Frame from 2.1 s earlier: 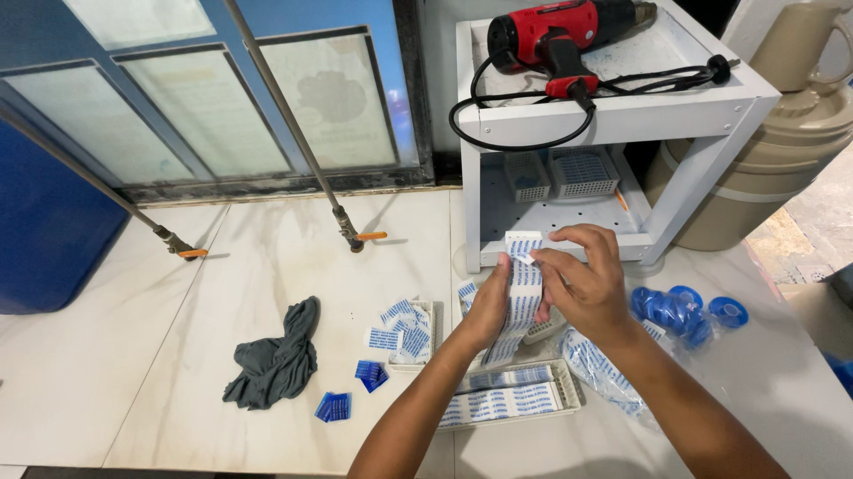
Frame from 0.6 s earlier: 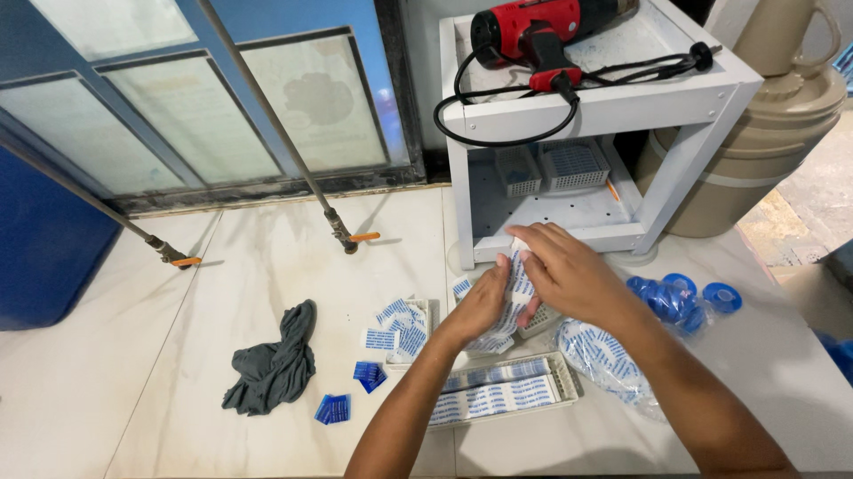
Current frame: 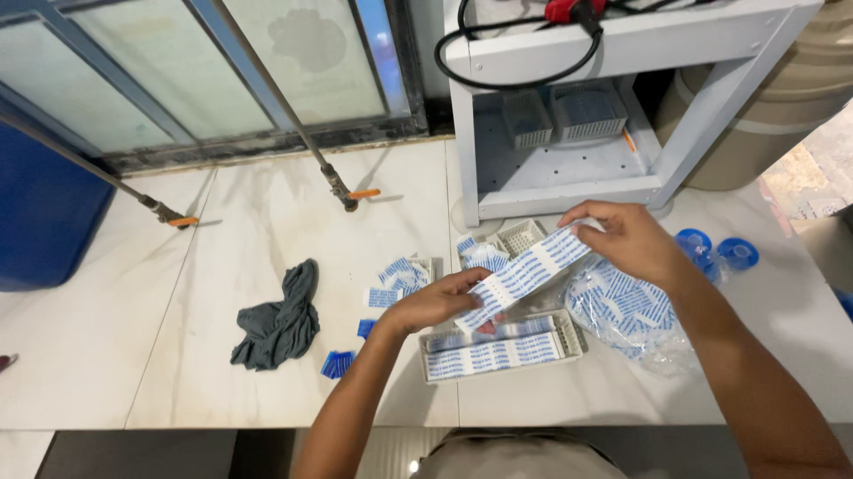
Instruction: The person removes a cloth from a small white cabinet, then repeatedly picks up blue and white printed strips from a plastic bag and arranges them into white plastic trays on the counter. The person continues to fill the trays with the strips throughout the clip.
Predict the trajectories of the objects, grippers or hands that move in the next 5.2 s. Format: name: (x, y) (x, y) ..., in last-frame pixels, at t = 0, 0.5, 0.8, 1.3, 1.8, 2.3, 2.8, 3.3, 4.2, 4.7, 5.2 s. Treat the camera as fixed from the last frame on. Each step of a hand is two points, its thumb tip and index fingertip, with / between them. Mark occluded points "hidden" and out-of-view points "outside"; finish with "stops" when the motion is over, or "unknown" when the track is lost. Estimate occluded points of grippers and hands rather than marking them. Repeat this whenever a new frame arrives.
stack of long blue-printed strips: (525, 275) (501, 327) (501, 322) (500, 333) (493, 333) (481, 335) (492, 331) stops
left hand: (483, 303)/(507, 279) (455, 335)/(457, 329) (446, 324)/(451, 317) (444, 352)/(457, 341) (434, 348)/(450, 333) (431, 366)/(437, 334) (427, 351)/(434, 335) (431, 339)/(430, 338) (443, 339)/(445, 333) (446, 337)/(448, 330) (433, 286)/(434, 281)
right hand: (571, 230)/(557, 224) (552, 313)/(545, 305) (550, 315)/(542, 307) (550, 335)/(542, 328) (545, 332)/(536, 325) (532, 358)/(520, 326) (557, 328)/(543, 312) (543, 324)/(541, 316) (547, 355)/(558, 345) stops

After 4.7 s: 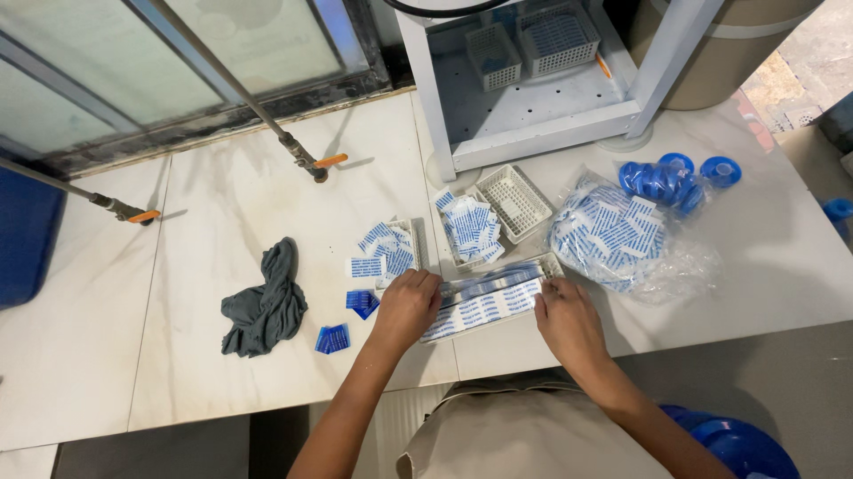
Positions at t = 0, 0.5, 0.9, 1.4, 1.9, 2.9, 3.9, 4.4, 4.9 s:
single blue-printed strip: hidden (477, 232) (447, 235) (431, 244) stops
stack of long blue-printed strips: hidden hidden hidden (488, 306) (486, 304) (496, 301) (469, 265) (496, 296) (547, 346)
left hand: (436, 293)/(437, 286) (416, 244)/(416, 239) (406, 251)/(405, 245) (447, 327)/(450, 312) (446, 326)/(449, 317) (488, 330)/(482, 282) (497, 295)/(456, 238) (443, 321)/(445, 303) (489, 366)/(492, 344)
right hand: (538, 298)/(544, 286) (538, 298)/(546, 288) (538, 299)/(549, 282) (531, 294)/(543, 281) (527, 281)/(540, 292) (513, 290)/(521, 286) (483, 251)/(478, 226) (560, 275)/(556, 259) (597, 343)/(593, 322)

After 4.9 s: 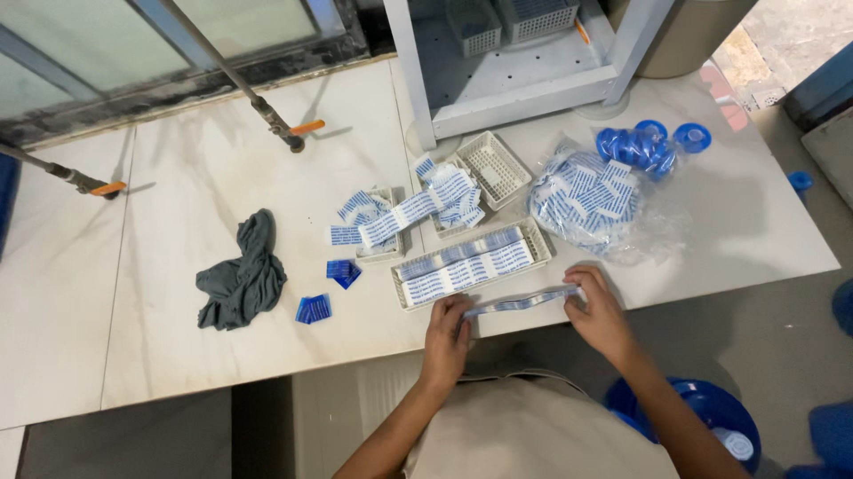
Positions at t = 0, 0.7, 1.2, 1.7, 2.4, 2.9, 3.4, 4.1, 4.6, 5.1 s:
single blue-printed strip: (407, 213) (407, 213) (407, 213) (407, 213) (407, 213) (407, 213) (407, 213) (407, 213) (416, 202) (440, 231)
stack of long blue-printed strips: (521, 302) (508, 301) (463, 244) (458, 251) (453, 251) (451, 247) (451, 248) hidden hidden hidden
left hand: (465, 322)/(469, 302) (464, 337)/(472, 293) (405, 264)/(408, 248) (408, 272)/(411, 257) (405, 274)/(416, 255) (402, 274)/(411, 254) (436, 285)/(419, 242) (402, 281)/(393, 245) (404, 208)/(401, 198) (407, 244)/(415, 225)
right hand: (569, 300)/(566, 280) (562, 304)/(550, 277) (526, 237)/(511, 227) (509, 244)/(498, 232) (508, 249)/(491, 233) (512, 244)/(490, 232) (477, 268)/(470, 229) (514, 240)/(519, 212) (441, 191)/(417, 183) (478, 224)/(463, 210)

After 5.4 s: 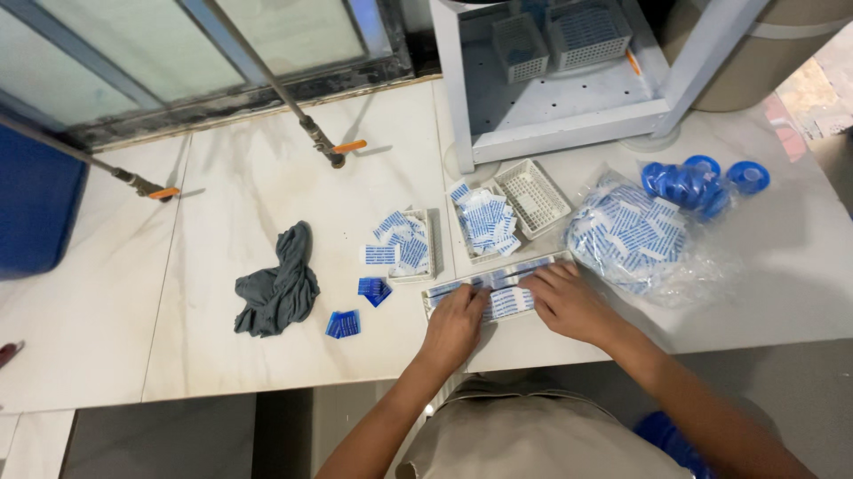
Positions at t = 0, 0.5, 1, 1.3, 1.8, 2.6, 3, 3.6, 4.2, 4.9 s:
long white plastic tray: (501, 291) (500, 292) (498, 291) (498, 295) (492, 296) (491, 297) (498, 290) (547, 194) (491, 71) (483, 80)
left hand: (475, 312)/(486, 291) (464, 320)/(458, 315) (432, 318)/(431, 331) (432, 316)/(416, 306) (426, 303)/(423, 299) (427, 299)/(427, 294) (477, 343)/(454, 275) (519, 257)/(480, 202) (521, 82)/(478, 50) (515, 95)/(486, 64)
right hand: (534, 300)/(520, 286) (559, 295)/(547, 279) (549, 290)/(559, 270) (551, 288)/(561, 262) (543, 267)/(556, 263) (536, 261)/(549, 269) (518, 300)/(521, 258) (636, 224)/(635, 191) (550, 83)/(536, 58) (534, 59)/(528, 45)

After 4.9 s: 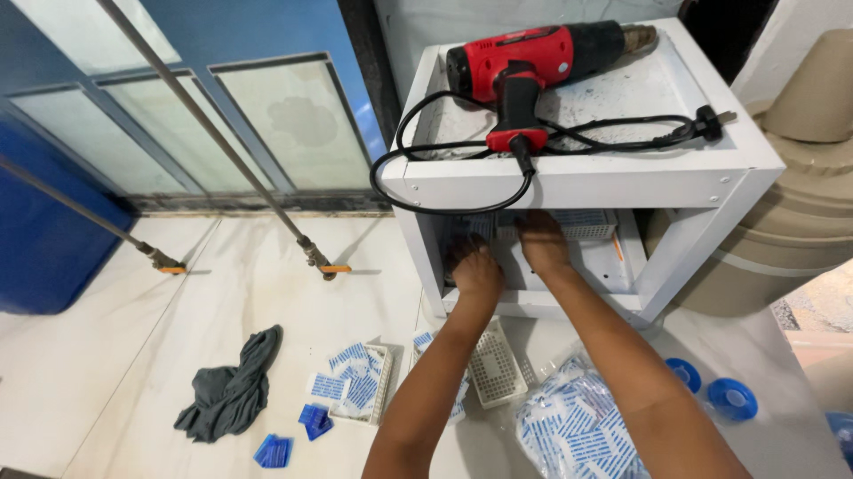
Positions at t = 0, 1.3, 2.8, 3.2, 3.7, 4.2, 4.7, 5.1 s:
small white perforated basket: (507, 226) (481, 287) outside stops
small white basket of printed labels: (433, 373) (433, 373) (433, 373) (432, 386) (424, 375) (413, 364) (404, 376) (404, 376)
empty white perforated basket: (494, 365) (494, 365) (494, 365) (494, 365) (494, 365) (494, 365) (475, 380) (467, 383)
clear plastic bag of printed labels: (580, 426) (580, 426) (580, 426) (573, 434) (576, 448) (585, 438) stops
left hand: (498, 261)/(474, 229) (378, 401)/(383, 388) (424, 444)/(423, 432) (430, 384)/(427, 368) (411, 386)/(403, 367) (393, 375)/(394, 350) (474, 429)/(463, 419) (581, 464)/(574, 455)
right hand: (521, 232)/(517, 219) (528, 330)/(516, 318) (602, 466)/(634, 431) (559, 446)/(576, 418) (420, 399)/(437, 362) outside outside/(629, 478) outside/(637, 427)

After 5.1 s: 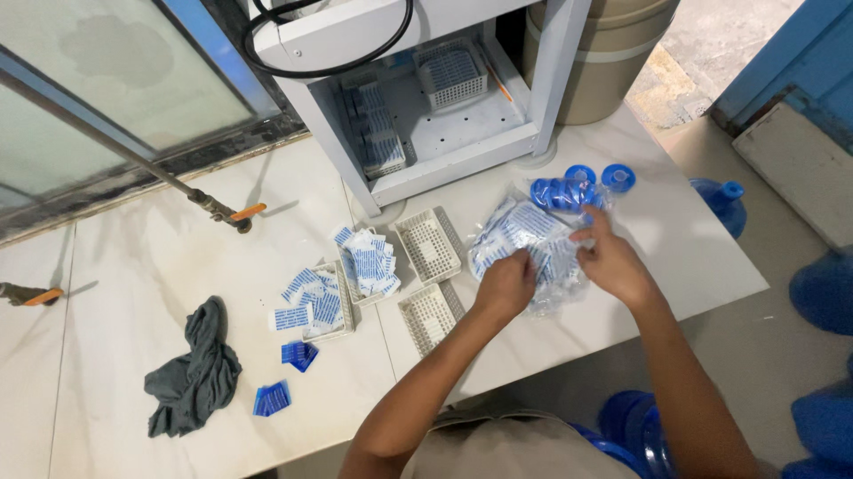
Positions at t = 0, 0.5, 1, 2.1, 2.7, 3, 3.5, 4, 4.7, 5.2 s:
small bunch of blue-printed labels: hidden hidden hidden hidden hidden (552, 253) (507, 252) (429, 284) (470, 259) (471, 260)
small bunch of blue-printed labels: hidden hidden hidden hidden hidden hidden hidden hidden (532, 282) (525, 236)
left hand: (535, 264)/(529, 262) (472, 247)/(466, 235) (499, 238)/(496, 230) (525, 290)/(473, 246) (522, 287)/(509, 256) (524, 280)/(515, 264) (494, 261)/(497, 255) (420, 285)/(423, 266) (460, 264)/(467, 239) (463, 261)/(472, 247)
right hand: (570, 256)/(567, 215) (600, 253)/(598, 245) (535, 233)/(542, 221) (549, 312)/(556, 244) (530, 283)/(524, 258) (567, 264)/(568, 256) (523, 265)/(528, 255) (528, 259)/(530, 225) (537, 279)/(533, 265) (538, 236)/(540, 223)

